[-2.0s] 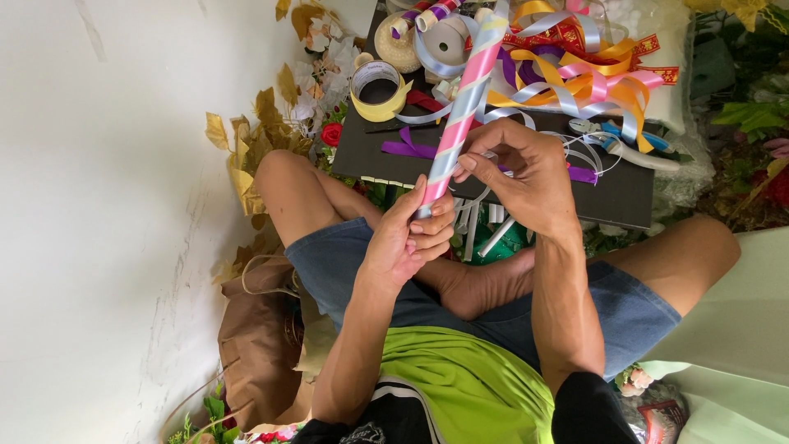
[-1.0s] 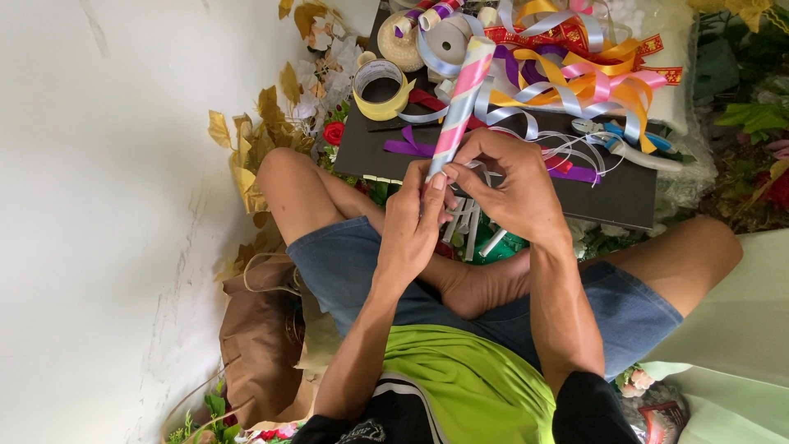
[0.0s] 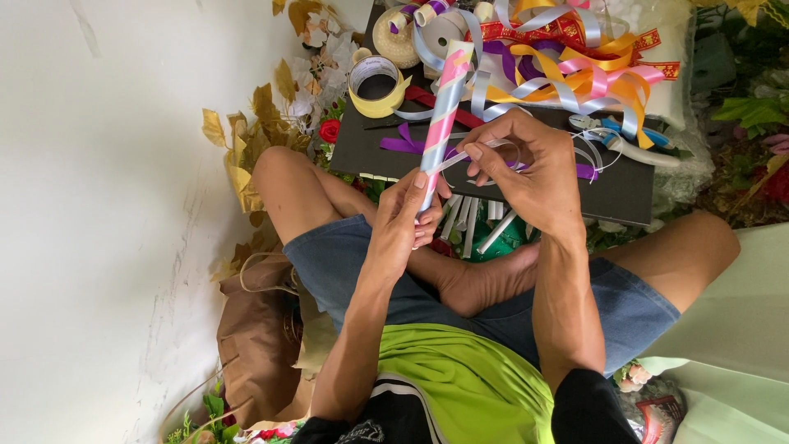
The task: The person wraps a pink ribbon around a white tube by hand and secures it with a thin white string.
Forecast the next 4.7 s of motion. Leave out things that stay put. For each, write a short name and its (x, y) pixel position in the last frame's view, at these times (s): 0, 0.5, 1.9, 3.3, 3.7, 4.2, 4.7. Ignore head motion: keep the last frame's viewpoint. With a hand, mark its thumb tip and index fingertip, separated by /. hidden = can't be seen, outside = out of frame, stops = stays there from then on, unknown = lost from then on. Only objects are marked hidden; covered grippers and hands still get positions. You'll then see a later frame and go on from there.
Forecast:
pink and blue ribbon-wrapped tube: (439, 131) (439, 146) (442, 154) (448, 153) (435, 155) (435, 173) (440, 180)
left hand: (425, 174)/(449, 195) (424, 176)/(453, 197) (426, 178)/(452, 205) (432, 180)/(449, 169) (427, 175)/(451, 183) (426, 179)/(461, 192) (425, 185)/(462, 202)
right hand: (471, 146)/(472, 150) (470, 146)/(472, 150) (469, 145)/(468, 148) (454, 161)/(458, 161) (452, 158)/(453, 161) (482, 136)/(481, 143) (480, 135)/(478, 143)

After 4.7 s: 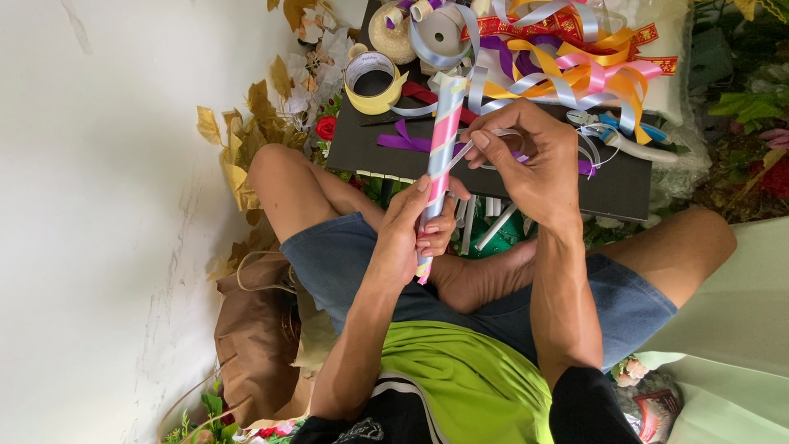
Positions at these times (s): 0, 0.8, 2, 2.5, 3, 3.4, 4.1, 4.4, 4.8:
pink and blue ribbon-wrapped tube: (438, 176) (440, 181) (439, 187) (433, 190) (433, 191) (429, 194) (425, 202) (429, 205) (430, 208)
thin white ribbon: (461, 153) (458, 155) (454, 158) (446, 159) (444, 161) (440, 164) (439, 162) (450, 156) (450, 156)
left hand: (423, 182)/(460, 198) (427, 180)/(456, 187) (431, 180)/(455, 179) (427, 181)/(450, 181) (423, 177)/(448, 177) (424, 179)/(442, 177) (420, 177)/(441, 187) (421, 179)/(445, 191) (426, 183)/(448, 183)
right hand: (477, 131)/(476, 139) (468, 136)/(466, 141) (461, 140)/(460, 146) (450, 146)/(449, 151) (444, 148)/(446, 153) (440, 152)/(441, 155) (444, 150)/(445, 155) (468, 136)/(467, 139) (465, 135)/(464, 140)

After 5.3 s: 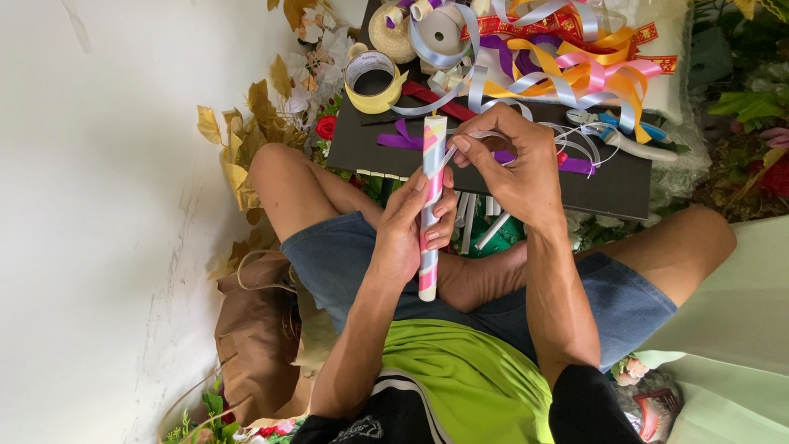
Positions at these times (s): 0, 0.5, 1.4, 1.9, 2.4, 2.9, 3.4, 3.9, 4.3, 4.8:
pink and blue ribbon-wrapped tube: (432, 207) (431, 210) (429, 214) (431, 214) (429, 217) (427, 221) (427, 224) stops
right hand: (462, 135)/(461, 139) (454, 140)/(453, 144) (444, 147)/(443, 152) (440, 145)/(442, 151) (433, 149)/(435, 157) (435, 149)/(438, 157) (444, 143)/(446, 151) (461, 134)/(460, 140) (461, 132)/(461, 138) (454, 135)/(455, 142)

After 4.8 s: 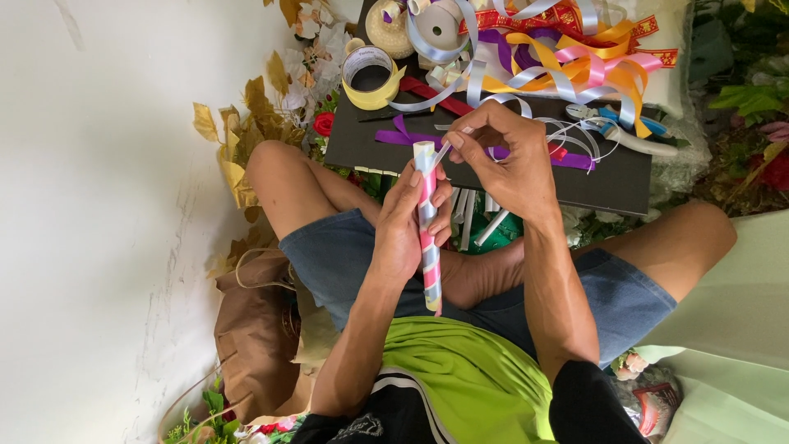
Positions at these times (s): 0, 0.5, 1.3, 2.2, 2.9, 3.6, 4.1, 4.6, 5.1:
pink and blue ribbon-wrapped tube: (429, 226) (426, 230) (429, 231) (428, 233) (427, 233) (421, 236) (419, 237) (415, 238) (388, 240)
thin white ribbon: (441, 152) (437, 155) (436, 157) (432, 160) (431, 165) (428, 167) (434, 172) (434, 176) hidden
left hand: (417, 176)/(440, 173) (417, 179)/(436, 173) (416, 177)/(439, 174) (413, 176)/(439, 174) (412, 178)/(436, 173) (413, 175)/(430, 181) (422, 178)/(440, 187) (423, 184)/(440, 189) (386, 182)/(407, 190)
right hand: (452, 132)/(453, 138) (446, 137)/(446, 143) (438, 140)/(437, 146) (430, 146)/(431, 152) (429, 148)/(432, 155) (427, 153)/(427, 159) (435, 161)/(435, 163) (433, 166)/(433, 171) (440, 156)/(433, 150)

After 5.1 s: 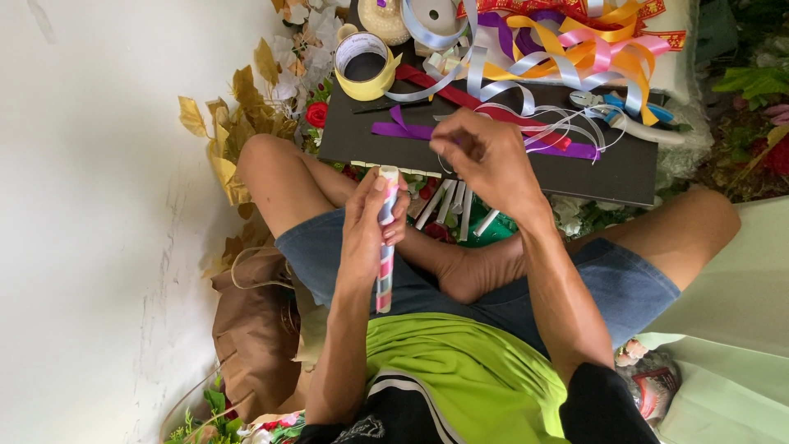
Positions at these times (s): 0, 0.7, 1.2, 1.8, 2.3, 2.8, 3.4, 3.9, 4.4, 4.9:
pink and blue ribbon-wrapped tube: (386, 238) (380, 247) (391, 256) (391, 256) (392, 258) (395, 261) (402, 263) (368, 257) (367, 241) (370, 244)
left hand: (383, 179)/(405, 185) (370, 184)/(393, 188) (398, 195)/(418, 193) (399, 194)/(418, 196) (404, 187)/(420, 205) (409, 184)/(424, 200) (411, 193)/(434, 206) (355, 195)/(385, 202) (332, 185)/(359, 180) (342, 189)/(366, 185)
right hand: (439, 150)/(431, 144) (441, 167)/(439, 174) (424, 190)/(411, 190) (424, 202)/(405, 196) (434, 200)/(412, 194) (426, 202)/(410, 192) (448, 183)/(434, 161) (467, 189)/(462, 170) (470, 186)/(472, 177) (440, 170)/(447, 166)

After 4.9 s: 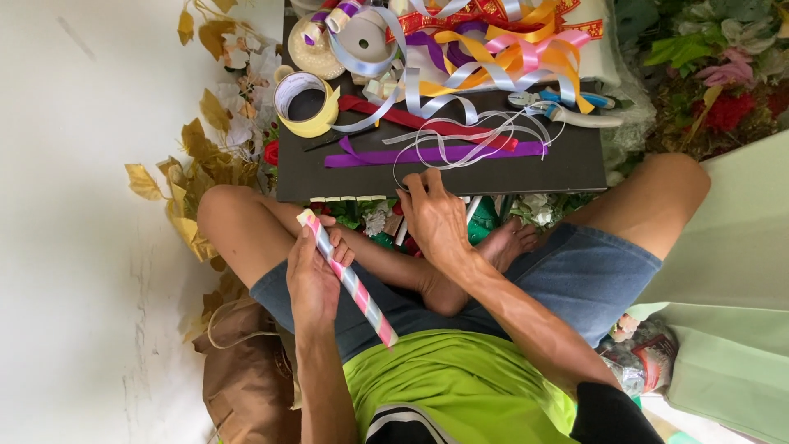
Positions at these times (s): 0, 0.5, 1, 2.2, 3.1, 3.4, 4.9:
pink and blue ribbon-wrapped tube: (346, 277) (352, 279) (328, 281) (322, 301) (381, 264) (430, 286) (438, 299)
thin white ribbon: (441, 147) (426, 145) (361, 166) (430, 253) (401, 344) (398, 322) (411, 295)
left hand: (309, 229)/(333, 219) (313, 228)/(337, 220) (278, 232)/(304, 234) (316, 247)/(336, 256) (356, 235)/(362, 207) (412, 248)/(412, 206) (428, 257)/(425, 218)
right hand: (402, 191)/(408, 186) (359, 165)/(356, 166) (280, 218)/(276, 214) (518, 254)/(517, 256) (423, 423)/(445, 417) (418, 316)/(418, 307) (434, 249)/(434, 247)

